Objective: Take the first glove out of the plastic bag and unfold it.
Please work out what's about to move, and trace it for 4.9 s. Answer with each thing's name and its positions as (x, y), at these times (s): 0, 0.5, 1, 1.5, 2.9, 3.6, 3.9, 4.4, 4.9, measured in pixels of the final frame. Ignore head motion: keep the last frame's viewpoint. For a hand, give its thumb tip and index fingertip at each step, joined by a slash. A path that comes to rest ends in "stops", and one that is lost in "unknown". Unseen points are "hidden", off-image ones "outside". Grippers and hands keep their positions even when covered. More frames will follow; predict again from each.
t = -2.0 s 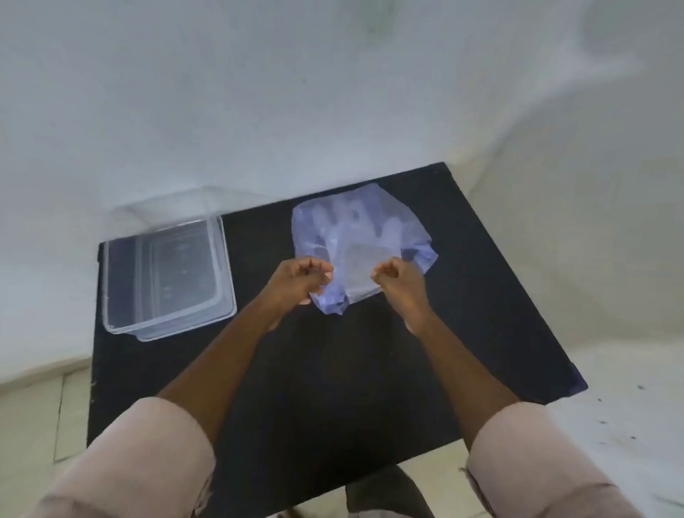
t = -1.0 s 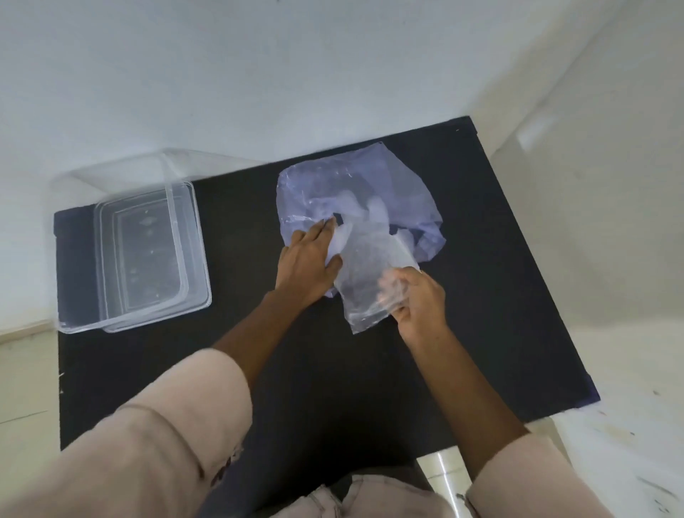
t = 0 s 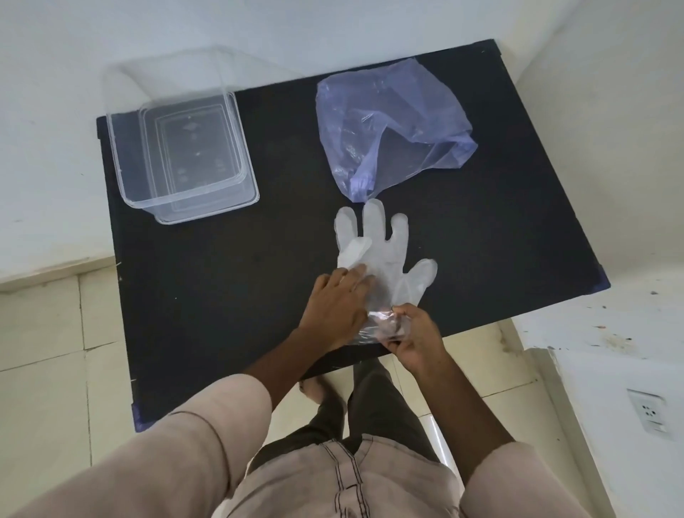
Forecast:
clear plastic glove: (379, 276) (357, 270) (353, 264) (355, 265) (349, 257) (346, 260) (346, 257) (346, 254) (363, 250)
left hand: (369, 304)/(371, 273) (324, 298)/(314, 274) (324, 326)/(329, 329) (325, 322)/(320, 325) (326, 289)/(333, 285) (362, 363)/(348, 319) (370, 354)/(365, 311) (370, 343)/(355, 300) (371, 344)/(355, 300)
right hand: (391, 310)/(388, 308) (377, 291)/(378, 291) (362, 314)/(372, 291) (332, 317)/(338, 309) (352, 284)/(357, 285) (361, 261)/(363, 263) (361, 256)/(363, 261) (361, 255)/(361, 261) (380, 226)/(382, 230)

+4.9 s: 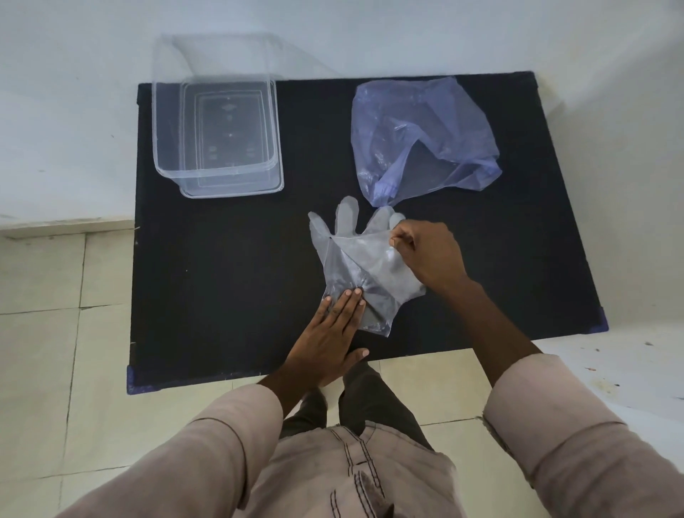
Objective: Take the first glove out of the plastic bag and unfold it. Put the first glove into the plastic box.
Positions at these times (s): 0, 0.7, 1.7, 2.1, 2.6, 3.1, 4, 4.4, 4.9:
clear plastic glove: (376, 254) (427, 199) (457, 193) (477, 148) (516, 137) (519, 121) (223, 34) (160, 14) outside
left hand: (369, 347)/(360, 301) (372, 353)/(357, 311) (439, 128)/(432, 125) (444, 62)/(441, 62) (510, 12)/(505, 7) outside/(490, 13) outside outside outside
right hand: (397, 234)/(398, 238) (455, 153)/(452, 160) (486, 147)/(506, 85) (585, 68)/(568, 84) (639, 47)/(617, 60) (628, 37)/(619, 48) outside outside outside

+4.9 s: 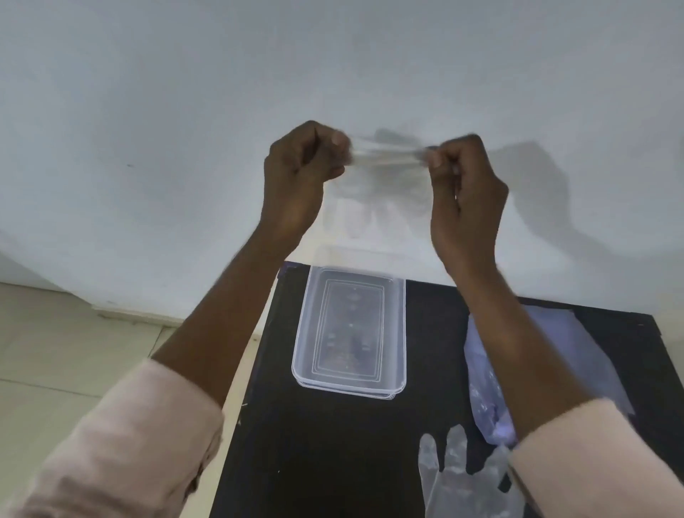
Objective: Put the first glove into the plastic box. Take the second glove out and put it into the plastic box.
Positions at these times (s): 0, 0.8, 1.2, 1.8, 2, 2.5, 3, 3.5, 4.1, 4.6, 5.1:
clear plastic glove: (379, 203) (348, 307) (347, 317) (346, 335) (345, 333) (351, 345) stops
clear plastic glove: (468, 493) (468, 493) (468, 493) (468, 493) (468, 493) (468, 493) (468, 493) (468, 493) (465, 506) outside (474, 509)
left hand: (336, 145)/(344, 156) (331, 317)/(328, 316) (333, 333)/(327, 338) (326, 350)/(316, 345) (329, 340)/(332, 328) (362, 302)/(371, 296) (468, 428)/(473, 422) outside outside outside outside
right hand: (446, 156)/(435, 165) (373, 335)/(373, 332) (366, 346)/(368, 343) (377, 377)/(373, 371) (375, 360)/(362, 350) (398, 317)/(395, 307) (498, 429)/(488, 423) outside outside outside outside

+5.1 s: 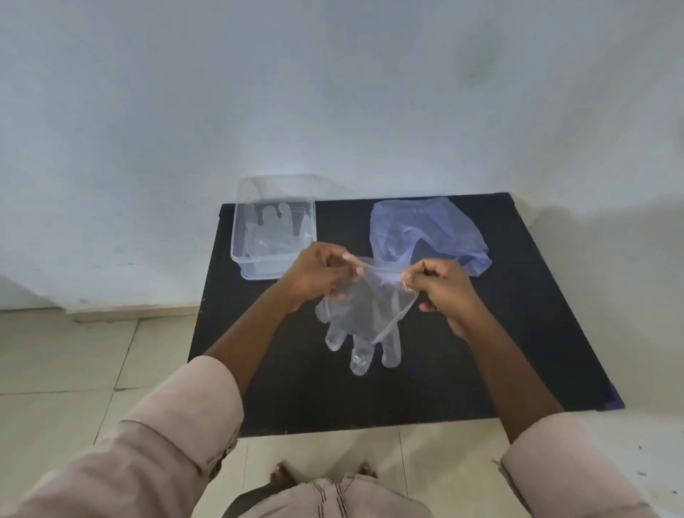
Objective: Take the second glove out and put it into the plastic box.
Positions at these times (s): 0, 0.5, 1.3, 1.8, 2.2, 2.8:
clear plastic glove: (366, 308) (326, 243) (272, 198) (275, 142) (282, 201) (281, 237)
left hand: (359, 268)/(359, 268) (305, 193)/(306, 196) (243, 136)/(246, 137) (239, 101)/(245, 104) (254, 210)/(256, 215) (260, 240)/(258, 250)
right hand: (406, 273)/(403, 278) (362, 199)/(355, 201) (295, 139)/(287, 139) (292, 100)/(287, 103) (290, 204)/(291, 209) (294, 240)/(296, 245)

